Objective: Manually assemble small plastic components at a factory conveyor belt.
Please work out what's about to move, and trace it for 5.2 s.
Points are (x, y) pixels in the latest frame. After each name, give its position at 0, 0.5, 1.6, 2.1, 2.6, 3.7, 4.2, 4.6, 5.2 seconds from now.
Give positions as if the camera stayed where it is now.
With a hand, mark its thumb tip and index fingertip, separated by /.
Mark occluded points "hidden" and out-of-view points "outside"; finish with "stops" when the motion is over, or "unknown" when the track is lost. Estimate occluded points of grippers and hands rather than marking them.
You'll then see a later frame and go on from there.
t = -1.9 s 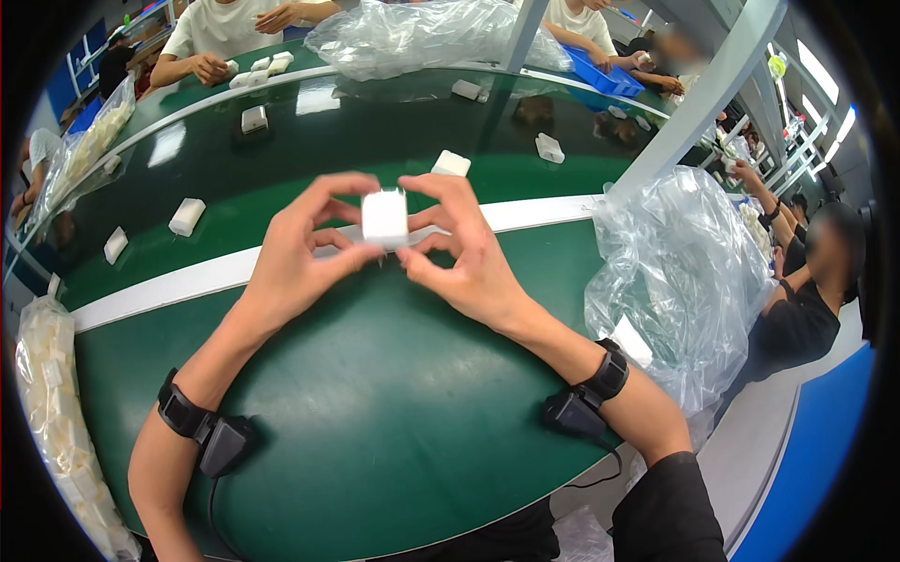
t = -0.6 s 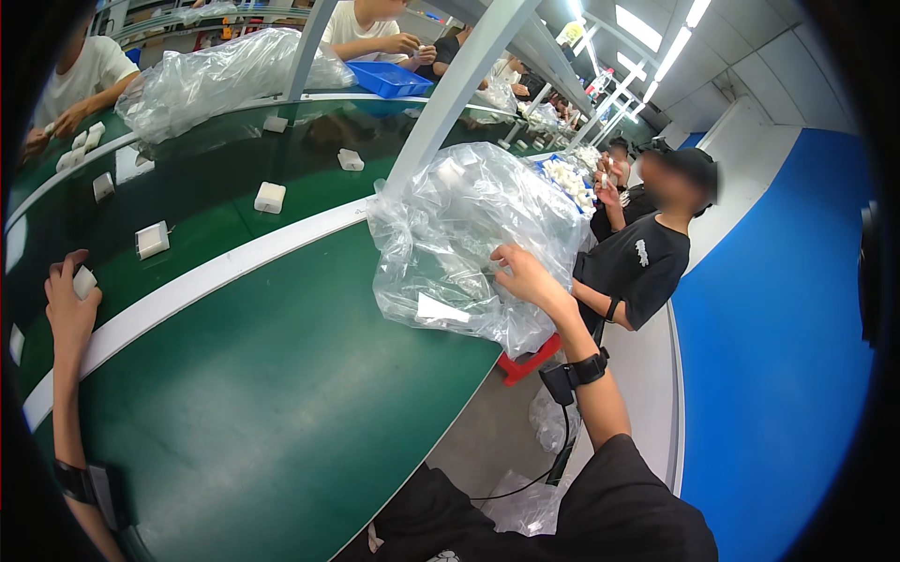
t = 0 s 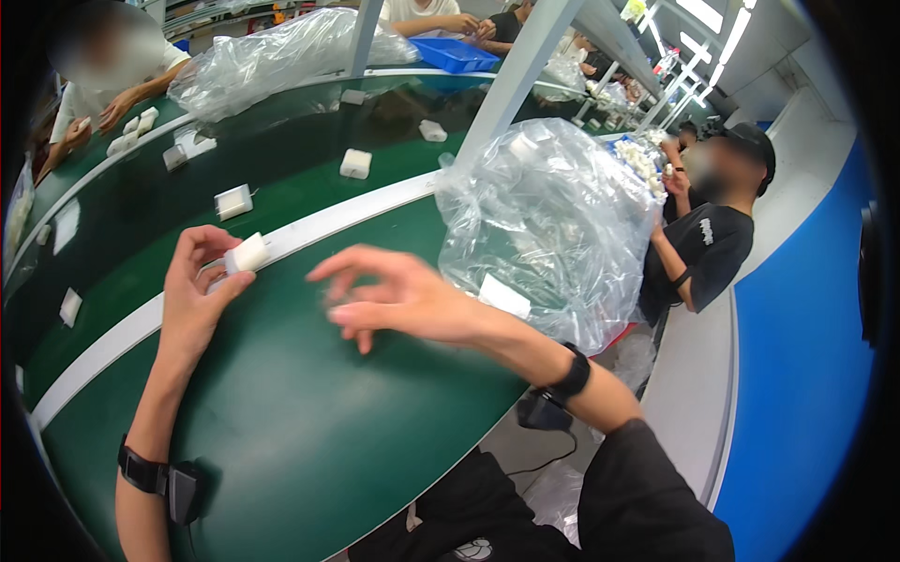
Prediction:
white charger plug: (247, 254) (198, 243) (198, 266) (206, 255) (222, 252) (216, 245) (226, 253) (229, 260) (222, 246)
clear plastic sleeve: (342, 298) (242, 226) (226, 248) (236, 239) (226, 252) (221, 245) (230, 253) (233, 261) (226, 246)
left hand: (238, 275)/(224, 234) (205, 263)/(197, 235) (195, 252)/(198, 248) (198, 245)/(200, 236) (208, 262)/(207, 251) (204, 262)/(203, 233) (207, 265)/(205, 238) (209, 269)/(211, 254) (207, 257)/(204, 238)
right hand: (345, 315)/(323, 277) (236, 247)/(229, 217) (238, 248)/(225, 234) (241, 241)/(231, 226) (236, 250)/(227, 235) (242, 232)/(220, 231) (237, 253)/(230, 232) (237, 254)/(235, 245) (233, 253)/(227, 233)

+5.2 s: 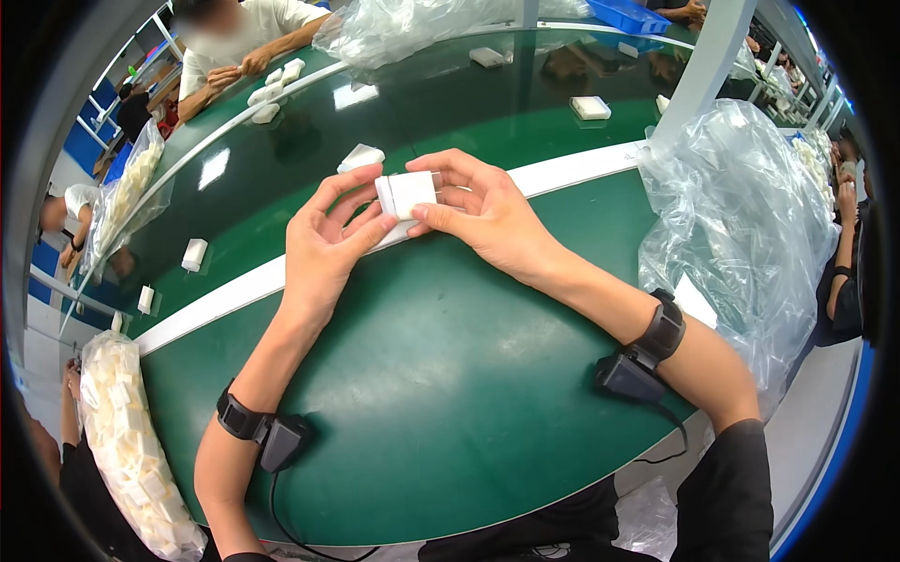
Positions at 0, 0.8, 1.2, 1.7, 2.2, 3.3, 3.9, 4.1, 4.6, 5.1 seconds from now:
white charger plug: (406, 194) (409, 214) (398, 222) (404, 202) (401, 208) (479, 99) stops
white charger plug: (194, 254) (194, 254) (194, 254) (194, 254) (194, 254) (285, 203) (366, 185) (404, 196) (394, 211) (375, 192)
clear plastic sleeve: (409, 194) (410, 214) (398, 222) (404, 202) (401, 208) (479, 99) stops
left hand: (386, 204)/(383, 182) (386, 220)/(384, 214) (395, 252)/(387, 195) (403, 245)/(393, 172) (404, 244)/(394, 185) (300, 205)/(294, 172) (356, 197)/(352, 172) (402, 208)/(399, 180) (407, 225)/(403, 188) (384, 200)/(384, 170)
right hand: (420, 204)/(412, 181) (419, 207)/(408, 200) (412, 241)/(400, 182) (417, 242)/(411, 174) (422, 244)/(407, 171) (437, 226)/(438, 196) (660, 228)/(652, 210) (755, 246)/(757, 237) (753, 238)/(756, 222) (533, 204)/(510, 181)

